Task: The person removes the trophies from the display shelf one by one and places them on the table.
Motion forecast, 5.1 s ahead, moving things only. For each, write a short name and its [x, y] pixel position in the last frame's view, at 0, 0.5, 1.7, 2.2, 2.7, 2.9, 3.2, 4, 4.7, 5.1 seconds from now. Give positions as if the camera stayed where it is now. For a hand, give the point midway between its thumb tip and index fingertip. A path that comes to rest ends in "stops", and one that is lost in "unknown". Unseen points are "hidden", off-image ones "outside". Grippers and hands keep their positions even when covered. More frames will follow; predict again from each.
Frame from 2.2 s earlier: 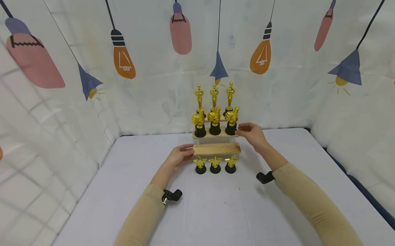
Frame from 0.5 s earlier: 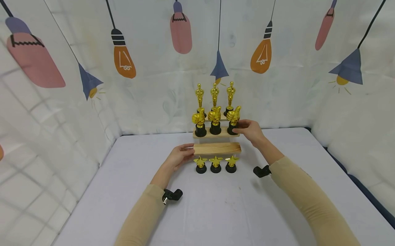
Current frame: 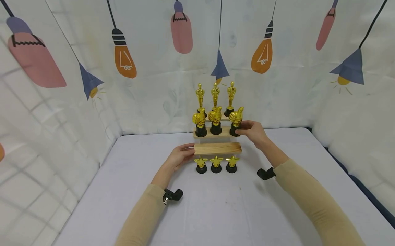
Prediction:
gold thumbs-up trophy: [236, 122] [236, 124] [231, 132] [228, 137] [225, 141] [223, 143] [221, 146] [213, 155] [210, 164] [208, 169]
right hand: [233, 127] [232, 130] [226, 140] [223, 144] [221, 149] [219, 150] [217, 153] [210, 163] [207, 171] [205, 176]

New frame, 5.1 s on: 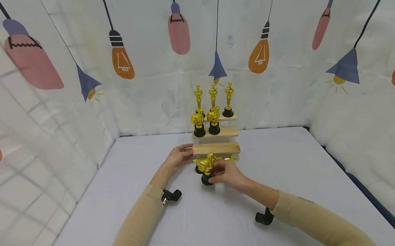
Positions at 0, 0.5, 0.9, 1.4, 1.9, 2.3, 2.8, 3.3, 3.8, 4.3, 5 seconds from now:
gold thumbs-up trophy: [207, 169] [204, 172] [202, 173] [200, 175] [199, 174] stops
right hand: [204, 176] [201, 179] [199, 180] [196, 181] [195, 180] [196, 178] [197, 178] [200, 179] [204, 177] [209, 169] [213, 149]

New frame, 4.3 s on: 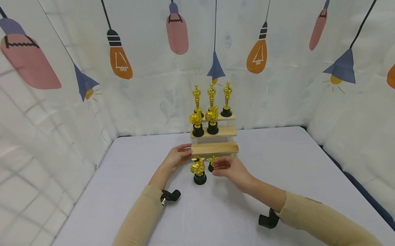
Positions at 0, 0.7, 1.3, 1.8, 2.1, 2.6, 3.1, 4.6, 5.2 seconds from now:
right hand: [208, 169] [212, 149] [215, 136] [215, 130] [214, 128] [213, 125] [210, 124] stops

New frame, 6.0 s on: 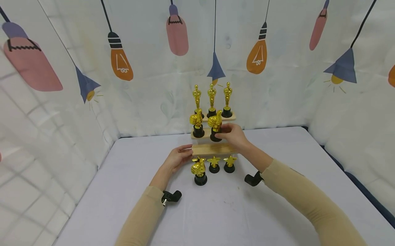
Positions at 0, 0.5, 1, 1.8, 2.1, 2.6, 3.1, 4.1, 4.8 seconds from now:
gold thumbs-up trophy: [215, 126] [216, 130] [218, 135] [220, 145] [221, 149] [220, 155] [217, 162] [214, 171] [215, 171]
right hand: [212, 131] [213, 135] [214, 141] [215, 151] [216, 156] [216, 161] [214, 168] [211, 177] [211, 178]

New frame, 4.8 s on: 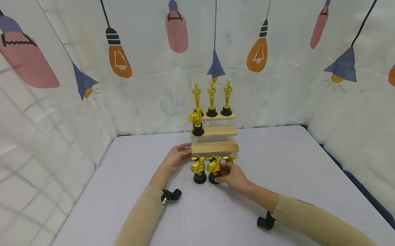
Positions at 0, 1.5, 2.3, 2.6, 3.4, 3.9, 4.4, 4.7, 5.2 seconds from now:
right hand: [211, 176] [220, 167] [220, 150] [217, 144] [208, 131] [203, 128] [200, 126] [196, 126] [193, 126]

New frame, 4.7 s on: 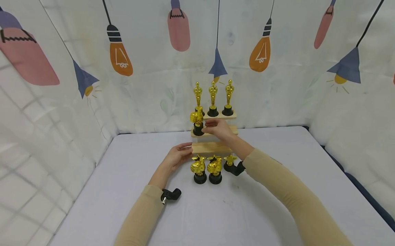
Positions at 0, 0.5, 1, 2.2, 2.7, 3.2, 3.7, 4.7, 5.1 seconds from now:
gold thumbs-up trophy: [197, 121] [197, 122] [198, 121] [205, 120] [213, 123] [219, 126] [224, 131] [234, 140] [238, 146]
right hand: [197, 126] [194, 125] [192, 125] [202, 124] [207, 127] [214, 132] unknown

